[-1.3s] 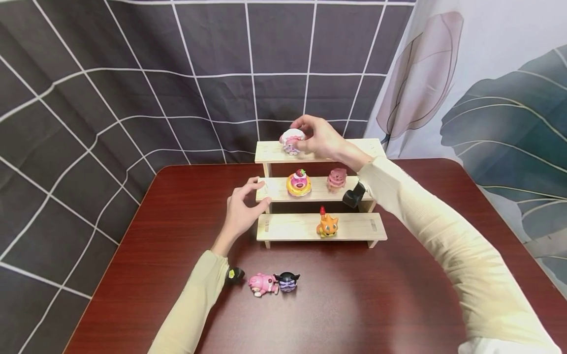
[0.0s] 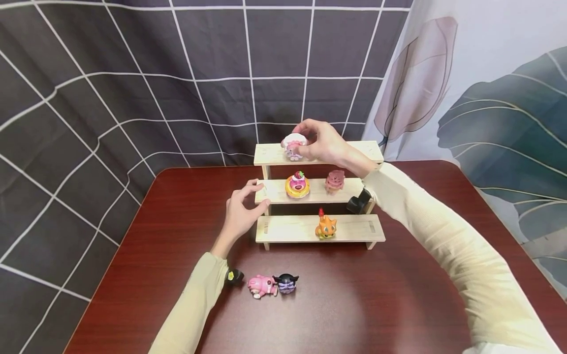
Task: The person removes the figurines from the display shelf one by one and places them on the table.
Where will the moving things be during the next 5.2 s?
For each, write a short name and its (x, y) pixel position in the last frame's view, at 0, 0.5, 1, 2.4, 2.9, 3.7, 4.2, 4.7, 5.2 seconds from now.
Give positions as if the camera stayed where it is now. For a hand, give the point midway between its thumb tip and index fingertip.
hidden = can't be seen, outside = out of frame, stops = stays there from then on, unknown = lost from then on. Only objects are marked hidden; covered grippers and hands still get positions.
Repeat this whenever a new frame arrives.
white and pink hooded figurine: (294, 147) (297, 150) (301, 153) (306, 172) (310, 181) (314, 195) (315, 207) (315, 218) (315, 231)
right hand: (298, 143) (302, 147) (304, 150) (312, 169) (314, 179) (317, 193) (318, 207) (319, 219) (318, 231)

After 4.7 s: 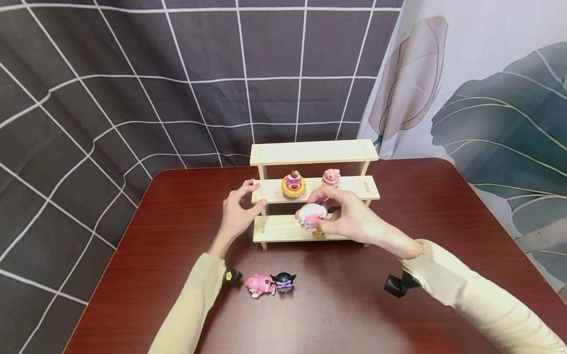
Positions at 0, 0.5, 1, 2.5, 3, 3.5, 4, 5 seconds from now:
white and pink hooded figurine: (311, 216) (311, 229) (311, 239) (314, 266) (315, 271) (314, 273) (311, 274) (309, 276)
right hand: (315, 217) (314, 229) (313, 239) (316, 267) (318, 271) (317, 274) (315, 276) (313, 279)

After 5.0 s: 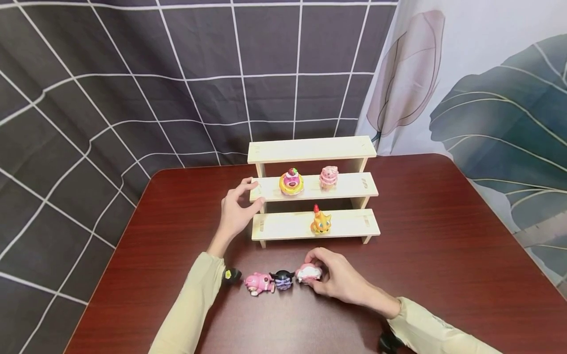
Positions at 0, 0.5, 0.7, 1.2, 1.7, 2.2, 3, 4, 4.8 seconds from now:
right hand: (312, 276) (310, 276) (311, 276) (313, 275) (321, 274) (340, 250) (348, 208) (342, 182) (332, 178)

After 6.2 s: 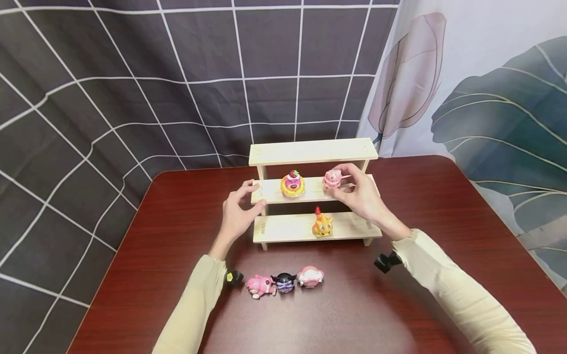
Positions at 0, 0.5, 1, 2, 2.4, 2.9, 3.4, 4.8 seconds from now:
pink swirl cupcake figurine: (332, 180) (335, 182) (338, 187) (342, 198) (346, 206) (348, 213) (350, 224) (346, 251)
right hand: (335, 181) (338, 184) (341, 188) (346, 201) (349, 209) (351, 216) (352, 227) (347, 254)

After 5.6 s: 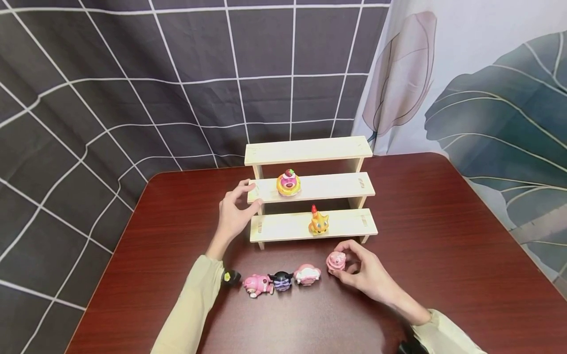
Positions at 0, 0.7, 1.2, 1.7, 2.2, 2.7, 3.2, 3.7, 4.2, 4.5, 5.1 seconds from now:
right hand: (337, 265) (337, 271) (336, 276) (337, 275) (336, 273) (343, 265) (349, 251) (336, 214) (321, 191) (312, 183) (301, 179)

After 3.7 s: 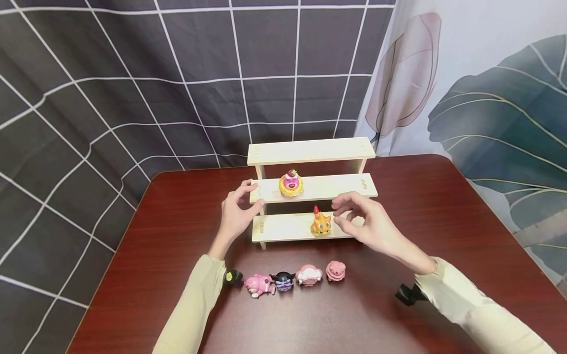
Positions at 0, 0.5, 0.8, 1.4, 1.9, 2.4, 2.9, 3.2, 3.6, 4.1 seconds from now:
right hand: (339, 215) (324, 192) (315, 184) (304, 179) (298, 179) (294, 181) (293, 182) (294, 182) (298, 182) (304, 182)

